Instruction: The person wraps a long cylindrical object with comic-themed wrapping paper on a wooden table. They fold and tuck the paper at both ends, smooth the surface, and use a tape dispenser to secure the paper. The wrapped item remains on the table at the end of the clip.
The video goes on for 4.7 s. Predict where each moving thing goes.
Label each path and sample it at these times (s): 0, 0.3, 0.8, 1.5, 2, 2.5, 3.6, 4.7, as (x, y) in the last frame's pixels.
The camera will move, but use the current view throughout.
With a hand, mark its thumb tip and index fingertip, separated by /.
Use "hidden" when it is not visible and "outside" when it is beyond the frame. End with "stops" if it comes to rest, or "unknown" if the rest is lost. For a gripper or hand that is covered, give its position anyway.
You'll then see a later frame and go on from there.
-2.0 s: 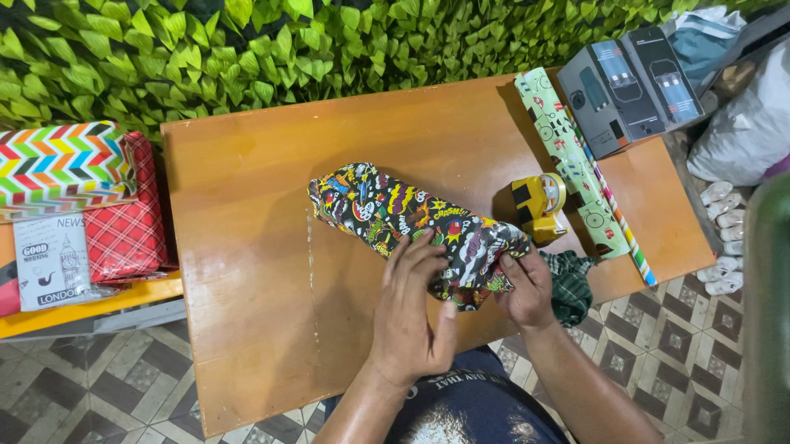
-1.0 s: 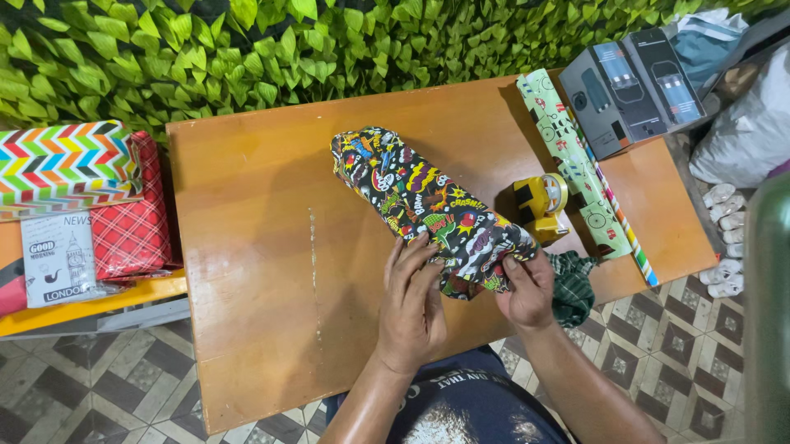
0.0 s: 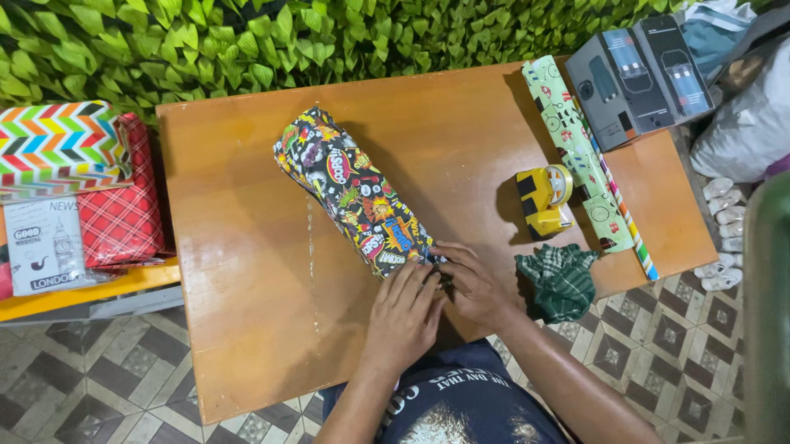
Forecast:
left hand: (433, 299)/(427, 273) (440, 289)/(435, 272) (441, 286)/(422, 244) (438, 285)/(399, 244) (427, 279)/(409, 251) (417, 276)/(399, 246) stops
right hand: (454, 283)/(437, 264) (460, 281)/(454, 250) (450, 272)/(444, 262) (458, 249)/(461, 243) (430, 274)/(434, 255) (438, 281)/(432, 266) (575, 212)/(574, 210) (569, 233)/(563, 231)

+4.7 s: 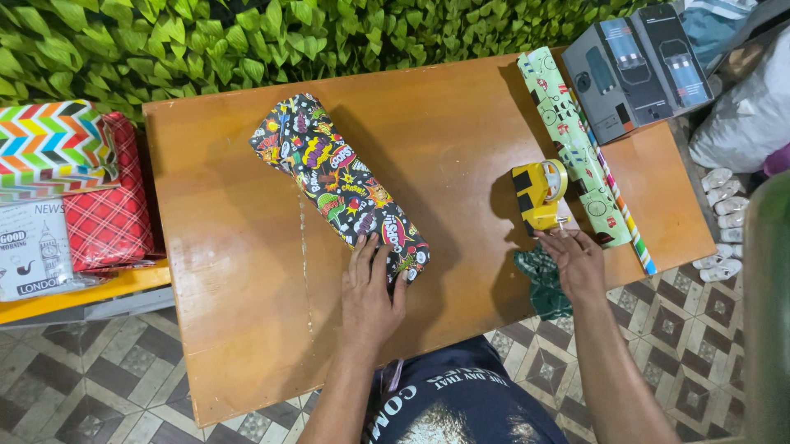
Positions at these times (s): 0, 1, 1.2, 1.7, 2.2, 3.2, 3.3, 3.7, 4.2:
long package in black comic-print wrapping paper: (342, 186) (342, 189) (342, 187) (328, 193) (327, 191) (338, 192) (341, 192) (331, 201) (305, 227)
left hand: (402, 274)/(384, 244) (403, 274)/(388, 245) (404, 274)/(391, 244) (400, 280)/(382, 248) (400, 280)/(381, 248) (403, 282)/(386, 248) (403, 281)/(387, 247) (377, 287)/(353, 255) (336, 285)/(298, 270)
right hand: (562, 232)/(556, 230) (552, 235)/(546, 237) (538, 253)/(534, 249) (424, 284)/(416, 269) (413, 289)/(414, 272) (421, 259)/(430, 213) (423, 262)/(432, 215) (444, 235)/(436, 231) (405, 285)/(399, 262)

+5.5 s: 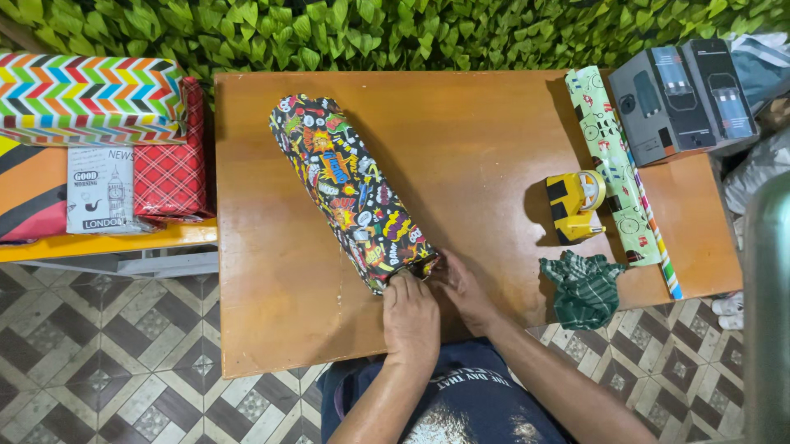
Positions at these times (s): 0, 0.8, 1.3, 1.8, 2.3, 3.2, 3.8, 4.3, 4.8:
long package in black comic-print wrapping paper: (352, 192) (342, 196) (347, 194) (347, 194) (353, 193) (355, 191) (443, 210) (406, 259) (406, 203)
left hand: (420, 296)/(407, 285) (405, 294)/(401, 287) (410, 286)/(409, 284) (429, 280)/(408, 281) (414, 286)/(409, 289) (343, 257)/(312, 251) (368, 250)/(369, 211) (367, 277)/(348, 240) (410, 269)/(380, 236)
right hand: (433, 284)/(434, 249) (419, 278)/(423, 256) (421, 277)/(419, 253) (427, 279)/(423, 253) (426, 273)/(420, 251) (446, 225)/(425, 222) (445, 240)/(447, 212) (444, 260)/(450, 232) (460, 264)/(460, 244)

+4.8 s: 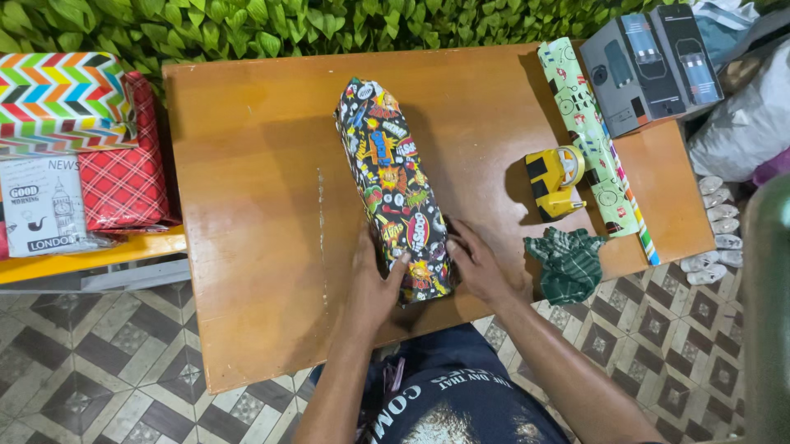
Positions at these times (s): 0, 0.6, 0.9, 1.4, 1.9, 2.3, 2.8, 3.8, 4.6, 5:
left hand: (405, 256)/(370, 224) (428, 297)/(422, 290) (414, 312)/(393, 303) (423, 295)/(384, 276) (415, 283)/(380, 267) (410, 281)/(385, 271) (407, 283)/(376, 273) (420, 278)/(368, 261) (404, 253)/(386, 262) (406, 256)/(394, 265)
right hand: (453, 245)/(451, 225) (461, 274)/(471, 255) (472, 275)/(473, 250) (465, 267)/(470, 233) (459, 264)/(464, 217) (452, 269)/(454, 229) (453, 276)/(457, 240) (432, 262)/(445, 199) (433, 233)/(443, 225) (436, 238)/(446, 230)

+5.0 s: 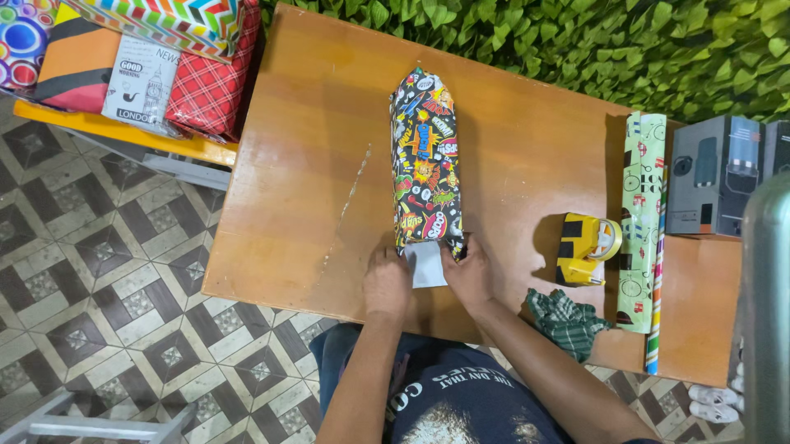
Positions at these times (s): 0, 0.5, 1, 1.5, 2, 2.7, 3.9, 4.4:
left hand: (409, 251)/(395, 254) (397, 253)/(388, 254) (399, 270)/(387, 260) (398, 271)/(390, 253) (407, 271)/(396, 252) (402, 259)/(394, 251) (405, 262)/(415, 246) (424, 228)/(443, 205)
right hand: (443, 247)/(456, 244) (446, 254)/(457, 254) (451, 260)/(461, 256) (450, 263)/(460, 253) (453, 258)/(463, 253) (455, 249)/(464, 256) (450, 256)/(458, 267) (450, 257)/(459, 267)

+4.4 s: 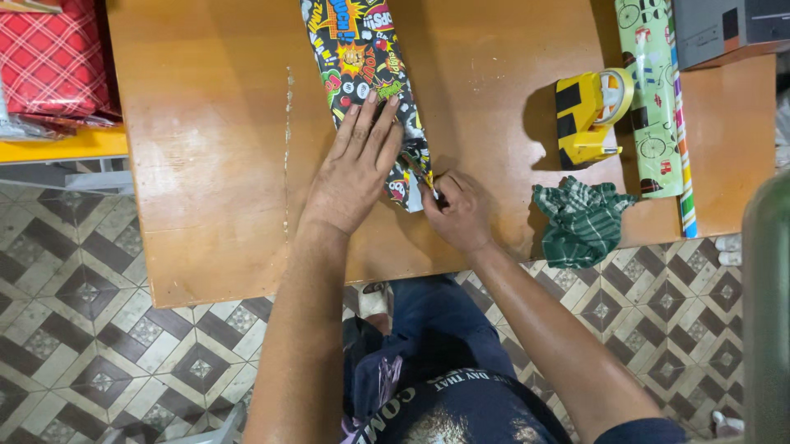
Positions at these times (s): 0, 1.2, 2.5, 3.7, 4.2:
long package in black comic-print wrapping paper: (360, 69) (345, 67) (366, 66) (353, 71) (353, 69)
left hand: (378, 159)/(391, 120) (388, 160)/(389, 109) (413, 180)/(408, 163) (377, 152)/(387, 101) (393, 164)/(387, 103)
right hand: (424, 187)/(439, 195) (408, 180)/(424, 168) (412, 224)/(410, 202) (401, 213)/(399, 184) (398, 217)/(397, 183)

